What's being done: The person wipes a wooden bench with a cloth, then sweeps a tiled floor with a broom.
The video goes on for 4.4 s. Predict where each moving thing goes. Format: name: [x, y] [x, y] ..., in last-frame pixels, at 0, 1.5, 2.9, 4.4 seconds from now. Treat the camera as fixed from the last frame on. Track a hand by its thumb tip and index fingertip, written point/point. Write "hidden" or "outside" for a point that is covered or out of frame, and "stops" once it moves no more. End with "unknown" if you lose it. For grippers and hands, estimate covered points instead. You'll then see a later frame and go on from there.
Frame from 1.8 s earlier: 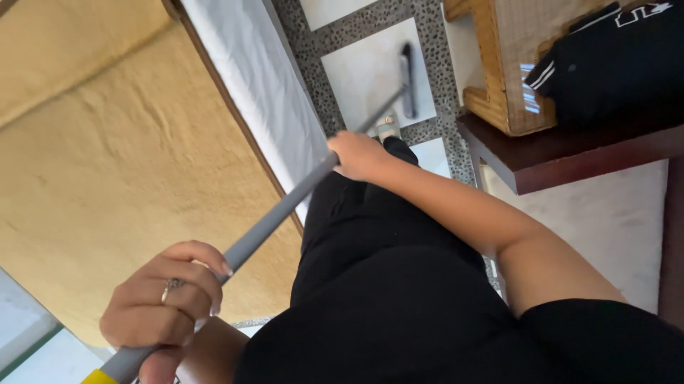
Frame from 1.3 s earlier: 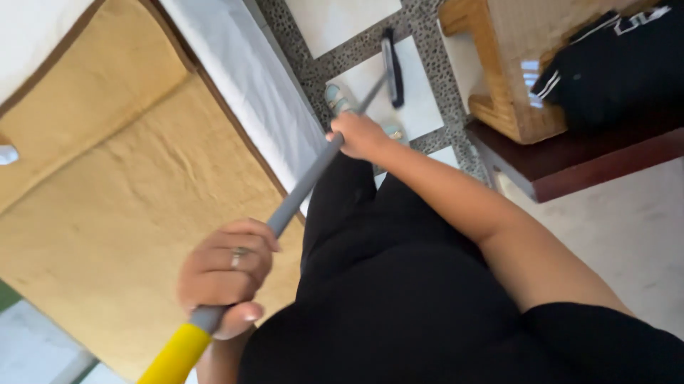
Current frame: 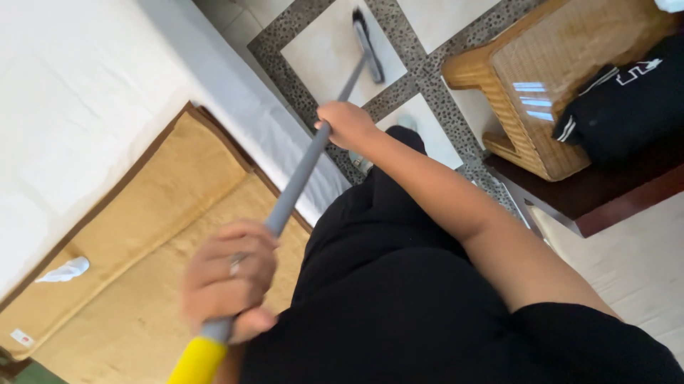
gray broom with yellow band: [320, 141] outside outside outside
left hand: [280, 325]/[253, 302] outside outside outside
right hand: [320, 127]/[332, 126] outside outside outside

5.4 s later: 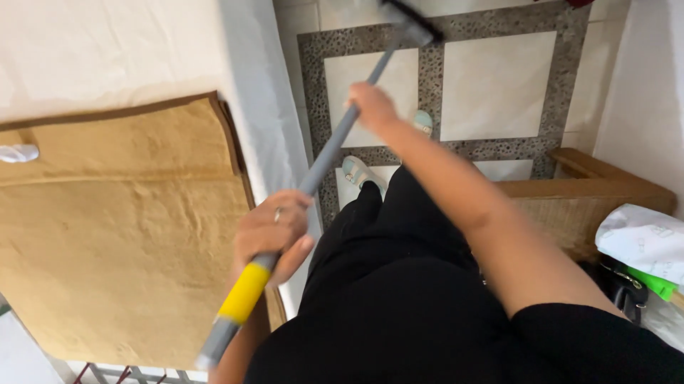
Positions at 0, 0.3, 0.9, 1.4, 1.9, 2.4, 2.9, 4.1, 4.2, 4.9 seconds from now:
gray broom with yellow band: [346, 124] [309, 180] [296, 175] [433, 153] [305, 207] [448, 207] [359, 241] [329, 232] [343, 243] [399, 109]
left hand: [316, 237]/[285, 254] [234, 356]/[216, 341] [256, 316]/[233, 320] [365, 243]/[348, 237] [181, 361]/[188, 344] [377, 277]/[360, 279] outside [353, 323]/[321, 314] [375, 333]/[331, 307] [425, 163]/[407, 115]
right hand: [349, 109]/[354, 106] [315, 161]/[326, 158] [301, 148]/[309, 147] [440, 129]/[443, 128] [317, 187]/[321, 182] [442, 183]/[453, 185] [349, 210]/[356, 207] [323, 206]/[327, 196] [336, 218]/[340, 208] [644, 151]/[590, 159]

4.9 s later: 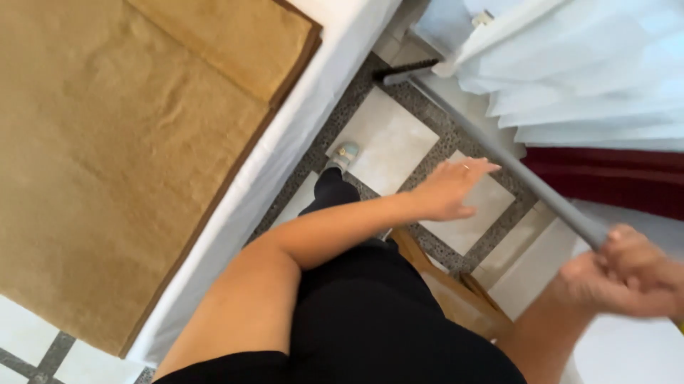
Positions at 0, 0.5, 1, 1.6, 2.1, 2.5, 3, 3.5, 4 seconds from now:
gray broom with yellow band: [502, 157] [460, 117] [433, 71] [449, 169] [426, 197] [443, 223] [430, 206] [359, 225] [229, 300]
left hand: [474, 210]/[495, 166] [454, 124]/[469, 114] [427, 71]/[434, 71] [438, 178]/[437, 177] [417, 197]/[424, 196] [437, 237]/[443, 238] [438, 269]/[442, 259] [343, 289]/[318, 292] outside
right hand: outside/[626, 276] [562, 214]/[522, 216] [438, 108]/[437, 120] [563, 243]/[540, 270] [491, 290]/[470, 289] [510, 369]/[491, 371] [420, 276]/[449, 257] [351, 197]/[358, 164] [240, 256]/[258, 256]

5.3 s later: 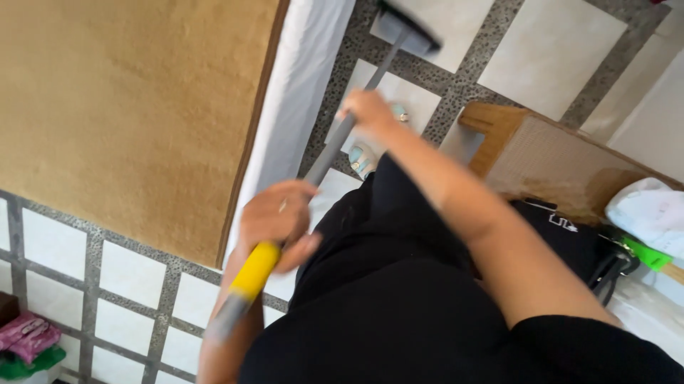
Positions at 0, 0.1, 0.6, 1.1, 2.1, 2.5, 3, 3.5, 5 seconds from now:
gray broom with yellow band: [344, 129] [335, 154] [423, 46] [383, 93] [383, 109] [330, 157] [329, 158] [327, 217] [356, 281]
left hand: [321, 234]/[288, 244] [319, 268]/[285, 263] [426, 114]/[407, 121] [369, 186]/[334, 187] [336, 221]/[308, 231] [279, 258]/[244, 269] [282, 275]/[255, 286] outside/[221, 382] outside
right hand: [340, 118]/[348, 115] [333, 138]/[345, 139] [408, 42]/[418, 42] [363, 102]/[377, 104] [374, 97]/[381, 98] [331, 134]/[340, 137] [333, 129]/[342, 132] [323, 183]/[333, 187] [340, 233]/[353, 234]

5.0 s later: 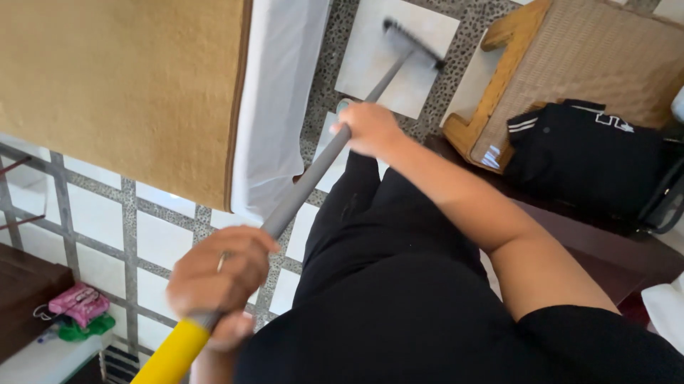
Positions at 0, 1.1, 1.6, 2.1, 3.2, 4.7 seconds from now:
gray broom with yellow band: [338, 142] [298, 137] [258, 218] [234, 257] [266, 179] [228, 261]
left hand: [267, 308]/[242, 303] [275, 243]/[256, 262] [182, 379]/[175, 380] outside [192, 327]/[174, 327] outside/[94, 380]
right hand: [334, 129]/[350, 132] [305, 120]/[315, 114] [282, 194]/[290, 191] [257, 221]/[272, 221] [288, 153]/[301, 151] [256, 218]/[270, 224]

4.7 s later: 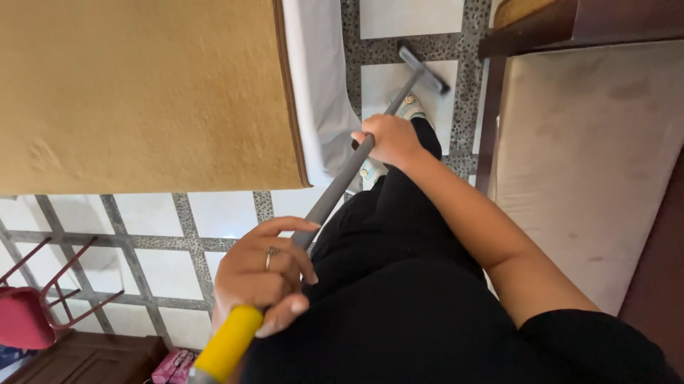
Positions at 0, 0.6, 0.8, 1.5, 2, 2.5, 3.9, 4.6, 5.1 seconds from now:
gray broom with yellow band: [362, 151] [350, 190] [351, 209] [406, 251] [388, 225] [406, 277] [389, 328] [382, 339] [391, 326]
left hand: [314, 288]/[277, 297] [312, 311]/[286, 316] outside/[265, 376] outside [428, 360]/outside outside outside outside outside
right hand: [356, 135]/[373, 138] [348, 159]/[359, 161] [345, 183]/[362, 182] [387, 216]/[398, 215] [366, 188]/[376, 185] [382, 230]/[393, 227] [378, 276]/[388, 270] [378, 290]/[388, 284] [390, 278]/[398, 275]

